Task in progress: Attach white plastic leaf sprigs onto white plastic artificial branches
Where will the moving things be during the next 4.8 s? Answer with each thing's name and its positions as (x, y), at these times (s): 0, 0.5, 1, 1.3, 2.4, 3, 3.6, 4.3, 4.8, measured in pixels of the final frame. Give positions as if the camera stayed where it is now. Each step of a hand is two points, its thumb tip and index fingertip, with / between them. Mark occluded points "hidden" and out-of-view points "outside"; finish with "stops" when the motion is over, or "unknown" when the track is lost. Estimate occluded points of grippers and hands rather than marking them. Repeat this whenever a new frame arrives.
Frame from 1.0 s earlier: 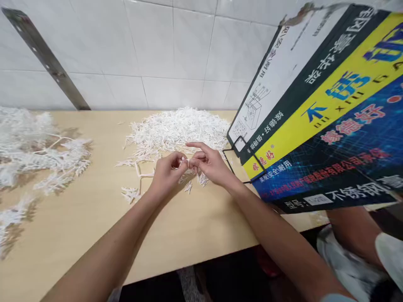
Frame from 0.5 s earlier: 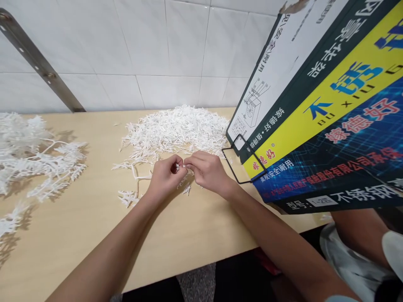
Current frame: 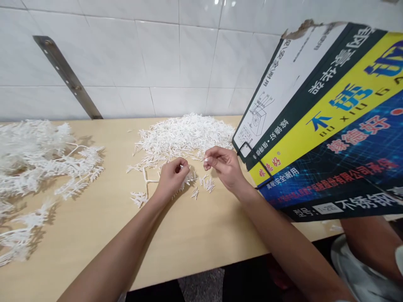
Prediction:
white plastic branch: (153, 182) (155, 183) (157, 183) (164, 181) (162, 180) (166, 178) (169, 179) (170, 183) (172, 180)
left hand: (187, 168)/(187, 172) (187, 157)/(188, 166) (197, 167)/(193, 167) (199, 170)/(194, 175) (192, 162)/(188, 172) (191, 160)/(189, 165) (193, 170)/(190, 177) (204, 173)/(196, 185) (200, 178)/(193, 189)
right hand: (201, 159)/(201, 160) (188, 169)/(188, 167) (193, 163)/(194, 160) (195, 166)/(194, 162) (193, 164)/(190, 167) (196, 161)/(193, 157) (200, 160)/(205, 171) (198, 164)/(203, 172) (200, 159)/(195, 158)

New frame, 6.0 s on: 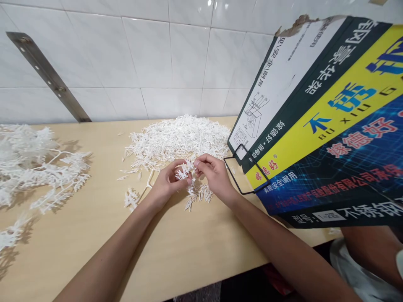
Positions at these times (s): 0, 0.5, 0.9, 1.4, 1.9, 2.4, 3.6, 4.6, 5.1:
left hand: (194, 179)/(191, 167) (189, 170)/(186, 177) (195, 176)/(191, 180) (189, 175)/(185, 183) (191, 175)/(188, 184) (191, 177)/(186, 185) (193, 186)/(186, 195) (190, 183)/(184, 191) (191, 190)/(188, 198)
right hand: (195, 161)/(195, 166) (188, 168)/(190, 174) (189, 167)/(194, 179) (197, 158)/(195, 155) (190, 171)/(192, 180) (191, 174)/(191, 177) (195, 178)/(190, 181) (194, 174)/(184, 175) (192, 177)/(186, 183)

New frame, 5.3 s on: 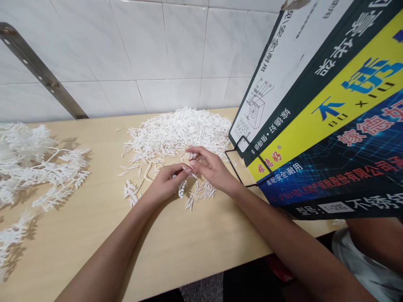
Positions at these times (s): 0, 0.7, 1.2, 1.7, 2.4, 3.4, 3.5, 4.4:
left hand: (191, 170)/(190, 179) (183, 163)/(180, 154) (192, 168)/(193, 173) (197, 182)/(189, 191) (195, 170)/(192, 177) (191, 164)/(189, 173) (189, 167)/(189, 175) (186, 162)/(184, 171)
right hand: (191, 161)/(185, 152) (183, 167)/(184, 165) (189, 158)/(193, 165) (201, 150)/(205, 160) (185, 163)/(190, 170) (192, 155)/(195, 166) (191, 160)/(197, 168) (184, 167)/(188, 178)

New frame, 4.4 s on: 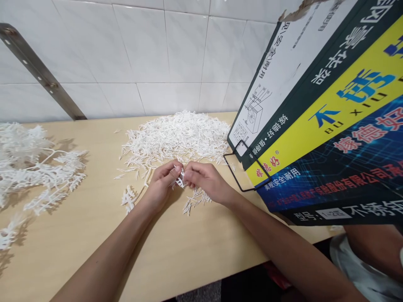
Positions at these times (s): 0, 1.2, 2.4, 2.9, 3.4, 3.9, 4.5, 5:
white plastic branch: (154, 183) (154, 186) (146, 187) (148, 188) (153, 183) (144, 190) (147, 190) (149, 186)
left hand: (185, 165)/(182, 175) (190, 169)/(189, 179) (191, 169)/(192, 178) (191, 171)/(188, 179) (184, 167)/(182, 177) (183, 165)/(183, 174) (187, 165)/(183, 179) (180, 161)/(182, 171)
right hand: (182, 170)/(187, 182) (187, 169)/(193, 178) (190, 167)/(193, 175) (184, 171)/(197, 182) (196, 155)/(198, 163) (181, 171)/(182, 173) (184, 169)/(190, 185) (196, 153)/(193, 159)

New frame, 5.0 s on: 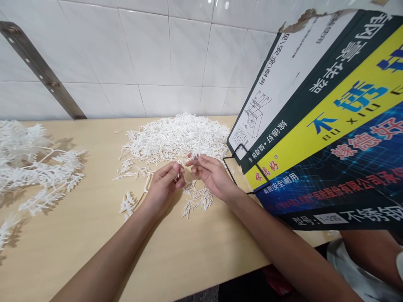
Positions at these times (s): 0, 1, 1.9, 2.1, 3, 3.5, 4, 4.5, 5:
white plastic branch: (150, 188) (139, 189) (122, 202) (89, 227) hidden outside hidden hidden hidden
white plastic branch: (6, 231) (6, 231) (6, 231) (6, 231) (6, 231) (6, 231) (6, 231) outside hidden
left hand: (181, 163)/(183, 174) (169, 162)/(168, 156) (109, 214)/(110, 221) (73, 249)/(68, 272) outside outside outside outside unknown
right hand: (197, 155)/(194, 161) (200, 193)/(192, 199) (202, 162)/(198, 168) (203, 163)/(199, 167) unknown

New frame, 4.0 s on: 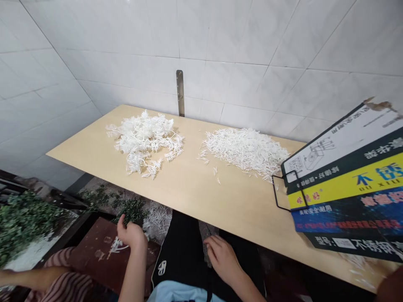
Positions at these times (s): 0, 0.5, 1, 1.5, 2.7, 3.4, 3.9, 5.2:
white plastic branch: (152, 168) (148, 167) (116, 151) (173, 184) (230, 204) (280, 253) (242, 185) (239, 190)
left hand: (135, 214)/(133, 206) (146, 163)/(141, 163) (125, 151)/(124, 152) (179, 183)/(180, 184) (162, 157)/(158, 147) (216, 242)/(227, 243) (243, 162)/(247, 166) (240, 165)/(235, 170)
right hand: (211, 244)/(205, 248) (236, 260)/(232, 251) (237, 256)/(232, 249) (214, 222)/(207, 222) (243, 177)/(236, 171) (309, 242)/(299, 238) (247, 170)/(244, 174) (238, 168)/(237, 171)

